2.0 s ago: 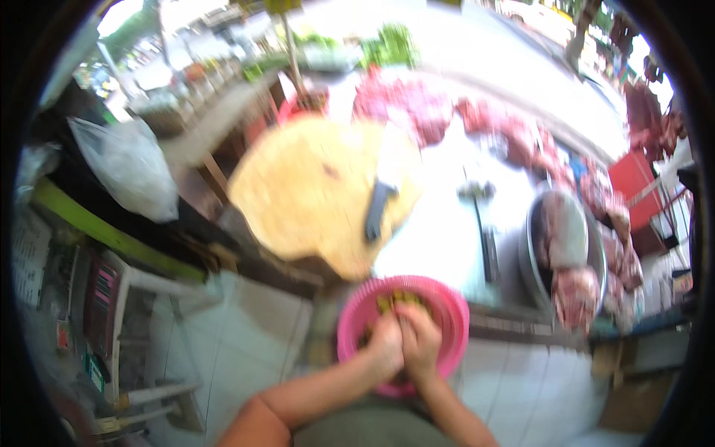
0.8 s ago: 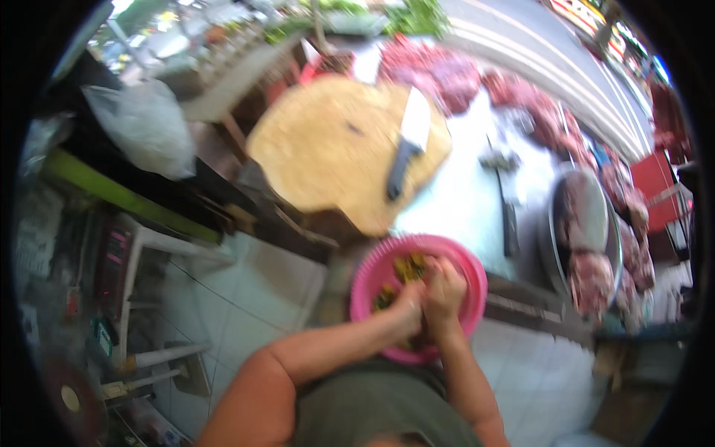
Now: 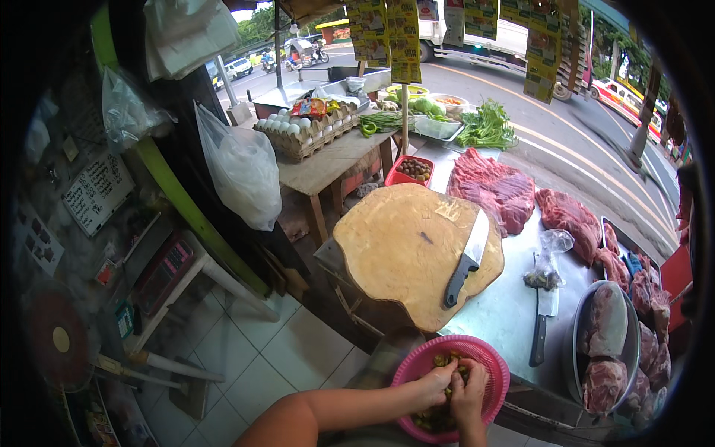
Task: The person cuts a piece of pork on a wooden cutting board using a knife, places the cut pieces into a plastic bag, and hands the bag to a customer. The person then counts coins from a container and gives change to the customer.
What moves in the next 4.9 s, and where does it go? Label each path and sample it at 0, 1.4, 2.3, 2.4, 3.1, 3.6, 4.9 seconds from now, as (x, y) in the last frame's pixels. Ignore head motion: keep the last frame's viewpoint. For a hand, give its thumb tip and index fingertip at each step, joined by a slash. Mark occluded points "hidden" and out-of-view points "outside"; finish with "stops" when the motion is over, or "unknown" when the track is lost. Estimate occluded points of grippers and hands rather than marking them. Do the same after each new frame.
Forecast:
handful of green calamansi halves: (455, 378) (447, 368) (446, 367) (446, 367) (446, 376) (456, 376) (437, 371)
left hand: (454, 358)/(464, 366) (442, 373)/(449, 357) (445, 353)/(451, 354) (444, 351)/(452, 354) (452, 354)/(466, 360) (455, 349)/(475, 364) (432, 341)/(454, 356)
right hand: (459, 374)/(463, 364) (445, 375)/(446, 380) (442, 365)/(448, 361) (443, 365)/(448, 360) (454, 370)/(455, 359) (458, 370)/(458, 360) (442, 367)/(445, 358)

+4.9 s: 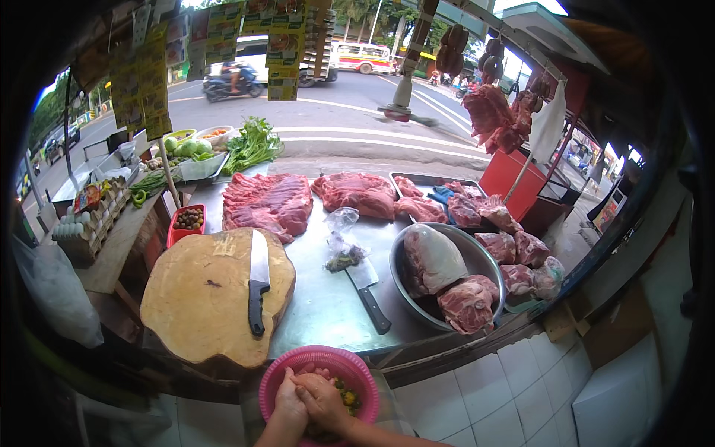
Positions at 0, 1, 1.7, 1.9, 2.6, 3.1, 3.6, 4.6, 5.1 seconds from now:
handful of green calamansi halves: (302, 390) (318, 386) (309, 388) (308, 387) (317, 381) (329, 380) (324, 371) (322, 396) (311, 391)
left hand: (282, 366)/(309, 367) (314, 371)/(320, 369) (291, 369)/(312, 367) (287, 367)/(311, 366) (299, 362)/(329, 364) (324, 366)/(327, 360) (319, 355)/(326, 352) (326, 409)/(300, 387) (297, 374)/(317, 374)
right hand: (297, 386)/(294, 377) (302, 371)/(304, 374) (305, 377)/(303, 376) (304, 382)/(298, 374) (310, 368)/(307, 372) (317, 368)/(314, 369) (309, 358)/(311, 370) (332, 392)/(337, 372) (315, 392)/(313, 375)

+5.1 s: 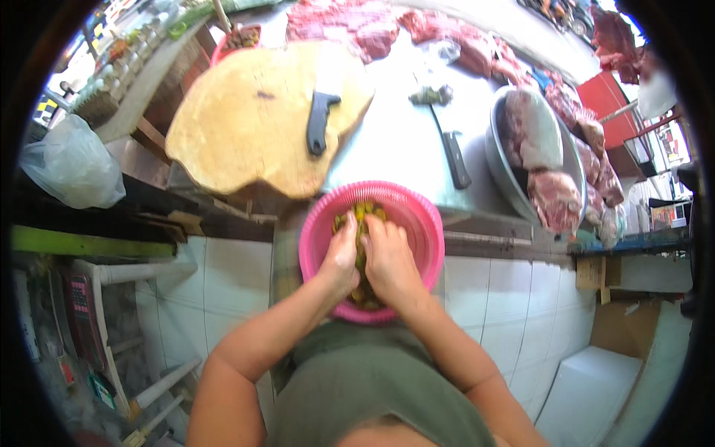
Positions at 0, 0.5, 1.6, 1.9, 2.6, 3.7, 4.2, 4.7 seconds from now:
handful of green calamansi halves: (362, 240) (375, 232) (372, 230) (365, 239) (372, 241) (365, 238) stops
left hand: (350, 216)/(372, 219) (368, 216)/(381, 216) (363, 215)/(379, 216) (362, 214)/(380, 215) (367, 221)/(381, 222) (355, 217)/(374, 218) (356, 211)/(389, 213) (351, 214)/(379, 220)
right hand: (368, 242)/(371, 220) (376, 229)/(376, 223) (375, 211)/(370, 213) (362, 236)/(364, 217) (365, 222)/(373, 231) (364, 230)/(363, 218) (364, 239)/(361, 217) (356, 231)/(357, 231)

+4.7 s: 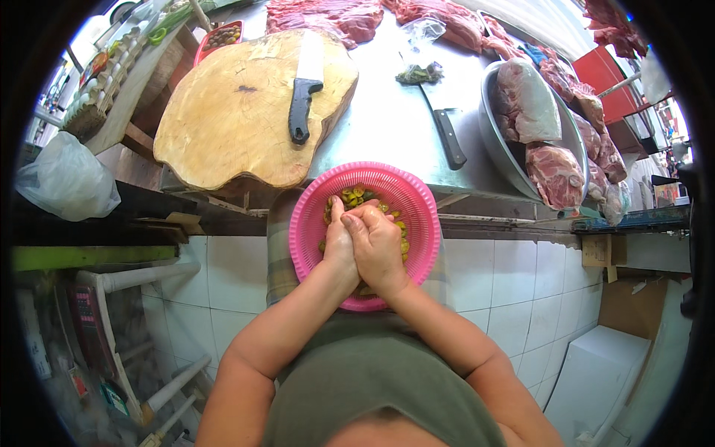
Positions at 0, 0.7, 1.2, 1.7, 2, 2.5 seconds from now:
handful of green calamansi halves: (355, 228) (366, 219) (362, 227) (374, 227) (377, 219) (376, 220)
left hand: (343, 201)/(372, 204) (349, 204)/(372, 203) (356, 205)/(377, 205) (374, 209)/(389, 209) stops
right hand: (347, 217)/(348, 217) (360, 190)/(359, 209) (362, 219)/(357, 211) (365, 206)/(369, 217) (365, 194)/(377, 218) (365, 180)/(371, 203)

